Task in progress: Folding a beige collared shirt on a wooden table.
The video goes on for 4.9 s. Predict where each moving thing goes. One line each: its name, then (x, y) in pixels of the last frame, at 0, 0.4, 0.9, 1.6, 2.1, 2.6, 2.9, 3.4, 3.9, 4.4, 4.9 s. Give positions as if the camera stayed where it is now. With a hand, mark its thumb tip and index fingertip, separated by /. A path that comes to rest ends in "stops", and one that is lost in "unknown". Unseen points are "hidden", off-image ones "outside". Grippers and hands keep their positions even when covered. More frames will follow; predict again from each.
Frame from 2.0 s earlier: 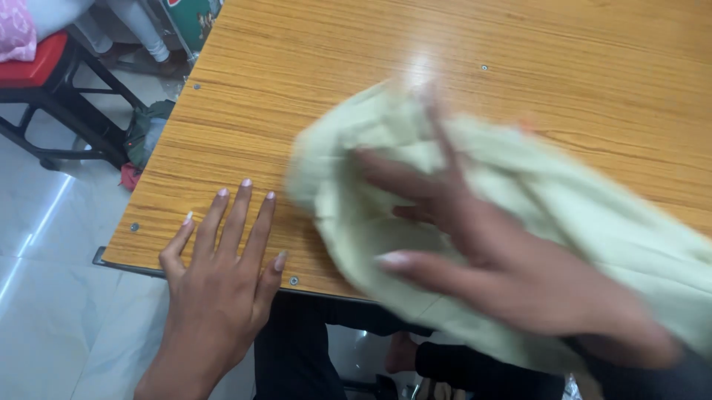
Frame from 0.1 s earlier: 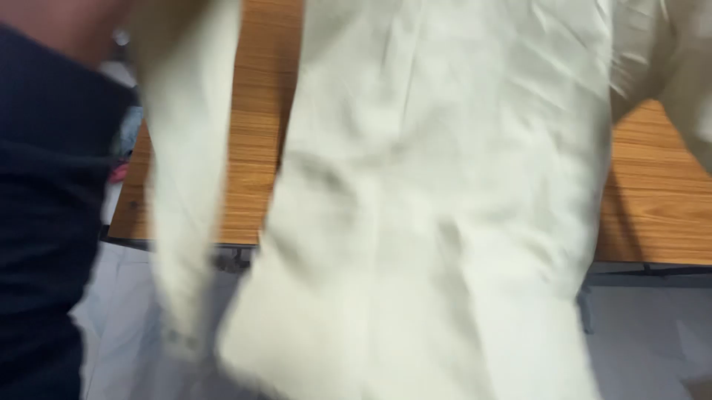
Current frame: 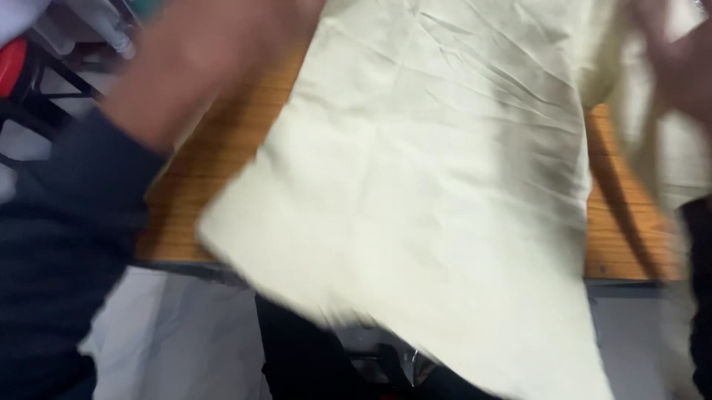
beige collared shirt: (434, 111) (400, 116) (394, 103) (409, 72) (416, 64) (408, 67) (406, 63) (389, 62) (378, 78) (376, 70) (381, 65)
left hand: (309, 52)/(299, 38) (293, 115)/(301, 65) (369, 120)/(357, 75) (374, 83)/(377, 47) (435, 154)/(441, 105) (435, 164)/(445, 115) (436, 162)/(445, 113) (445, 187)/(447, 112) (432, 226)/(459, 168) (413, 268)/(457, 206) (431, 244)/(458, 200)
right hand: (562, 79)/(578, 34) (459, 166)/(473, 121) (515, 144)/(517, 109) (540, 144)/(552, 102) (551, 136)/(563, 99) (548, 135)/(559, 99) (551, 132)/(558, 98) (550, 109)/(552, 72) (559, 103)/(561, 69) (558, 90)/(566, 51) (501, 130)/(495, 83)

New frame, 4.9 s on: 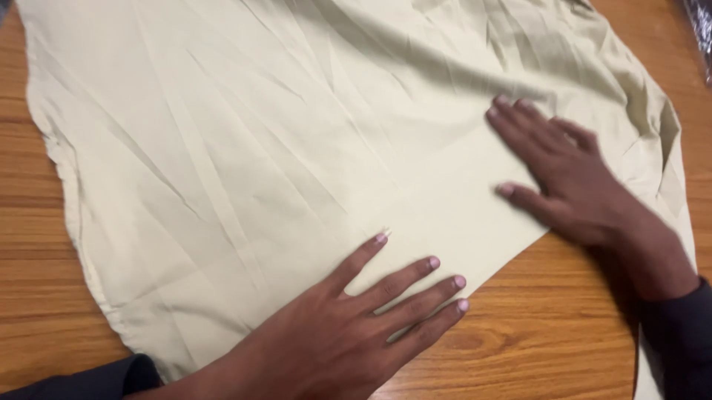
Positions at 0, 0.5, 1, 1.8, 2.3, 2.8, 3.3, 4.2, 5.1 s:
beige collared shirt: (339, 100) (346, 102) (335, 106) (348, 126) (346, 130) (348, 127) (331, 119) (341, 138) (351, 114)
left hand: (420, 373)/(453, 306) outside/(448, 308) (411, 377)/(444, 272) (402, 344)/(441, 259) (397, 339)/(437, 257) (400, 340)/(438, 254) (392, 338)/(428, 252) (390, 293)/(393, 238) (390, 290)/(414, 202)
right hand: (501, 187)/(491, 117) (596, 119)/(600, 80) outside/(703, 112) outside outside outside (704, 366)/outside outside (537, 110)/(530, 65)

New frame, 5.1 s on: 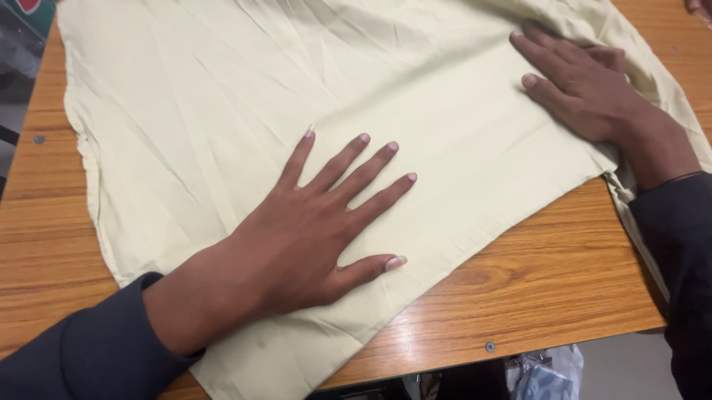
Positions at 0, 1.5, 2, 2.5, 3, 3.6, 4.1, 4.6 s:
beige collared shirt: (345, 106) (392, 134) (380, 136) (394, 131) (372, 145) (361, 135) (359, 129) (364, 132)
left hand: (396, 264)/(411, 178) (217, 76)/(182, 23) (113, 33)/outside (204, 68)/(178, 16) (199, 76)/(186, 23) (193, 76)/(182, 27) (170, 46)/outside (204, 43)/outside
right hand: (527, 83)/(516, 42) (563, 78)/(580, 36) (622, 36)/(606, 69) (552, 87)/(554, 47) (510, 68)/(516, 34) unknown

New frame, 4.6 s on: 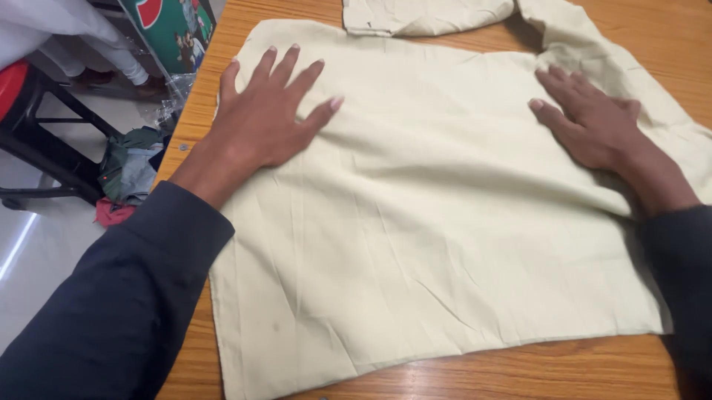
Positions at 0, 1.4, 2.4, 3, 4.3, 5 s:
beige collared shirt: (445, 189) (469, 182) (437, 181) (423, 185) (390, 167) (412, 172)
left hand: (333, 98)/(317, 56) (348, 154)/(348, 103) (359, 343)/(386, 272) (195, 295)/(179, 217) unknown
right hand: (540, 101)/(540, 75) (599, 244)/(612, 189) (618, 166)/(607, 135) (612, 170)/(607, 137) (600, 172)/(600, 129) (593, 175)/(592, 133)

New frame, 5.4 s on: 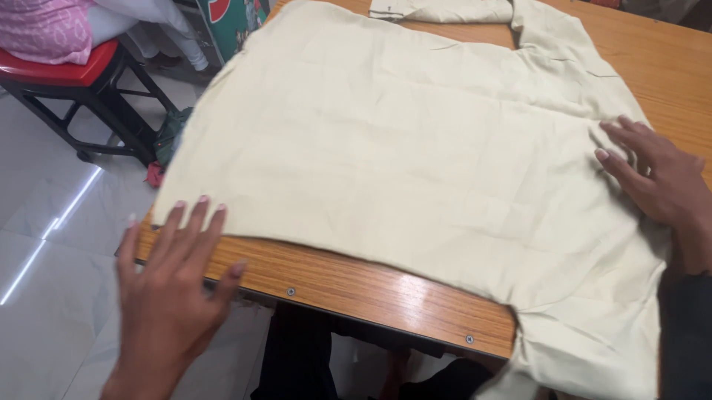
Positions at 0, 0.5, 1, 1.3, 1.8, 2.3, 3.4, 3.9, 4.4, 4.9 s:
beige collared shirt: (423, 156) (427, 186) (431, 192) (430, 197) (423, 194) (411, 192) (412, 191) (407, 185) (396, 176) (403, 179)
left hand: (242, 261)/(221, 210) (248, 200)/(245, 166) (377, 81)/(373, 45) (370, 78)/(358, 43) (368, 78)/(355, 40) (365, 77)/(352, 39) (368, 74)/(355, 35) (364, 67)/(347, 31) (361, 69)/(341, 32) (353, 67)/(333, 29)
right hand: (601, 156)/(604, 133) (590, 155)/(589, 131) (633, 128)/(628, 148) (624, 139)/(629, 131) (610, 83)/(622, 75) outside (555, 98)/(570, 74) (557, 89)/(575, 64) (567, 70)/(588, 41) (532, 136)/(537, 98)

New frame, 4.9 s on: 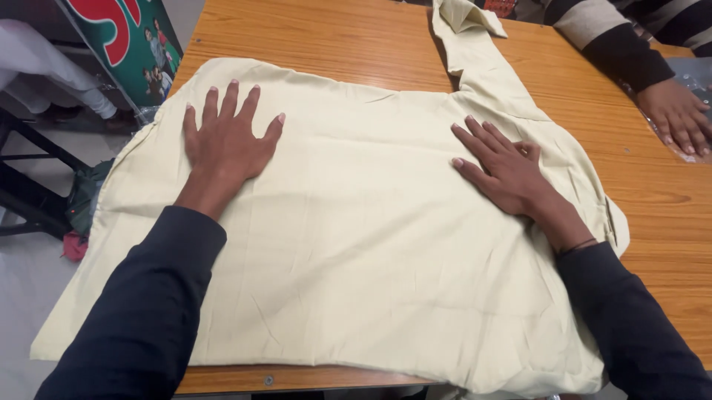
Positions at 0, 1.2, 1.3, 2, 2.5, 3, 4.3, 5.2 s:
beige collared shirt: (350, 222) (367, 218) stops
left hand: (282, 123)/(255, 87) (328, 158)/(321, 119) stops
right hand: (458, 164)/(456, 127) (457, 159)/(454, 126) (457, 158)/(454, 126) (458, 160)/(454, 128) (458, 162)/(454, 129) (458, 162)/(454, 130) (465, 159)/(478, 144) (460, 179)/(470, 161)

